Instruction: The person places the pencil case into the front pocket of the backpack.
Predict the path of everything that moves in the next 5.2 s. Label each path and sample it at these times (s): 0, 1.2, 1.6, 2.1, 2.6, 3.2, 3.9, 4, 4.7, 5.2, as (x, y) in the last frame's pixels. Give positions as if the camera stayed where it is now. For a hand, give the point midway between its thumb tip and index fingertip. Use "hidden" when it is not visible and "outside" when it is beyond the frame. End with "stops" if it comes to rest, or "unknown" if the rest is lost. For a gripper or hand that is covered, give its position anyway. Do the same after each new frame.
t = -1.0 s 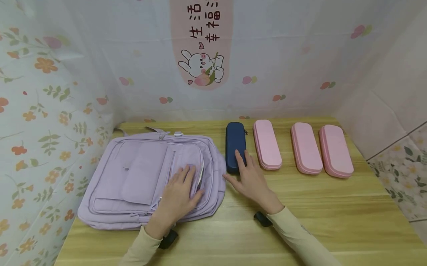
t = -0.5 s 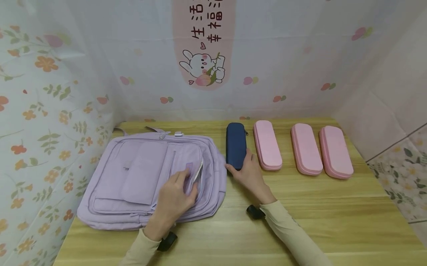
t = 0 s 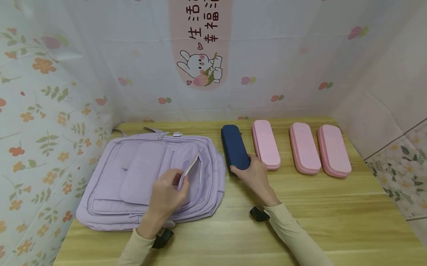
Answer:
navy blue pencil case: (235, 149) (208, 165) (195, 177) (185, 183) (176, 184) stops
left hand: (185, 177) (155, 165) (153, 165) (151, 166) (150, 166) (153, 166) (144, 172) (143, 174) (139, 179) (139, 180)
right hand: (242, 161) (223, 177) (216, 182) (207, 182) (191, 183) (180, 185) (199, 179) (205, 175) (264, 153) (271, 157)

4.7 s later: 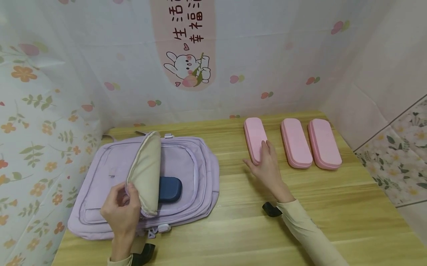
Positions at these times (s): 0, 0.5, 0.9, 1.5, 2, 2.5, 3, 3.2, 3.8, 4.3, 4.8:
pink pencil case: (257, 140) (257, 141) (258, 140) (259, 140) (248, 140) (232, 139) (213, 146) (204, 153) (194, 166) (185, 161) (179, 161)
right hand: (256, 151) (263, 154) (264, 156) (267, 154) (259, 156) (246, 155) (232, 162) (226, 166) (219, 167) (211, 160) (199, 159)

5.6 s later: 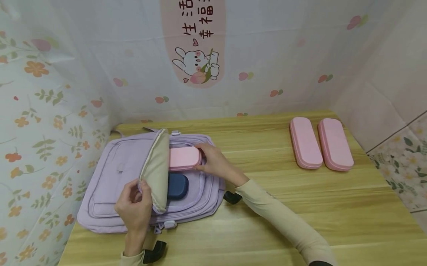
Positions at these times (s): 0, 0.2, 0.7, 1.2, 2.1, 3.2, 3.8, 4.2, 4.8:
right hand: (196, 157) (194, 157) (188, 160) (204, 154) (247, 145) (305, 150) (311, 158) (311, 160) (313, 161)

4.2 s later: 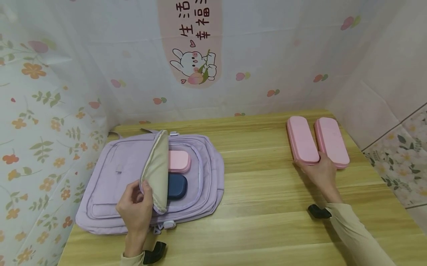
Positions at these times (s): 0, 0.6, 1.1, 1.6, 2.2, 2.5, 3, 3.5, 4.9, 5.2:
pink pencil case: (303, 140) (305, 141) (297, 138) (285, 136) (266, 138) (254, 142) (233, 151) (210, 165) (198, 173) (191, 173)
left hand: (145, 182) (146, 182) (147, 182) (147, 182) (147, 183) (147, 183) (147, 183) (147, 183) (150, 171) (155, 171)
right hand: (308, 159) (310, 160) (304, 158) (293, 155) (278, 158) (267, 161) (248, 171) (232, 182) (231, 173) (222, 172)

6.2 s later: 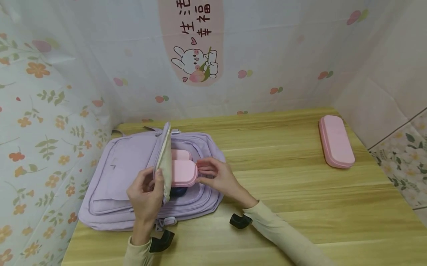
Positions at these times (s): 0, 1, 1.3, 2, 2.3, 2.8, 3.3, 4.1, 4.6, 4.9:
left hand: (162, 170) (165, 177) (164, 178) (167, 181) stops
right hand: (199, 172) (201, 170) (213, 163) (258, 138) (281, 133) (317, 130) (338, 138) (341, 150) (346, 153) (347, 153)

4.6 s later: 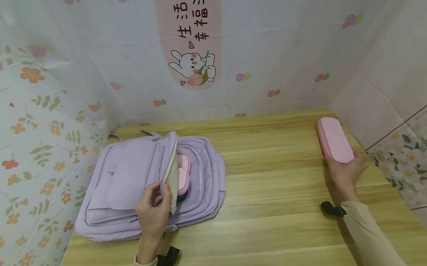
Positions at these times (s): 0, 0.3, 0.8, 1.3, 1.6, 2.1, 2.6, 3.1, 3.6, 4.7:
pink pencil case: (335, 141) (332, 140) (320, 134) (299, 134) (287, 136) (263, 144) (238, 148) (216, 153) (208, 151) (195, 152)
left hand: (168, 186) (168, 185) (168, 185) (168, 185) (168, 186) (168, 185) (169, 186) (168, 184) (166, 175) (165, 173)
right hand: (344, 154) (345, 155) (336, 149) (320, 148) (308, 150) (288, 155) (263, 155) (242, 156) (235, 149) (218, 151)

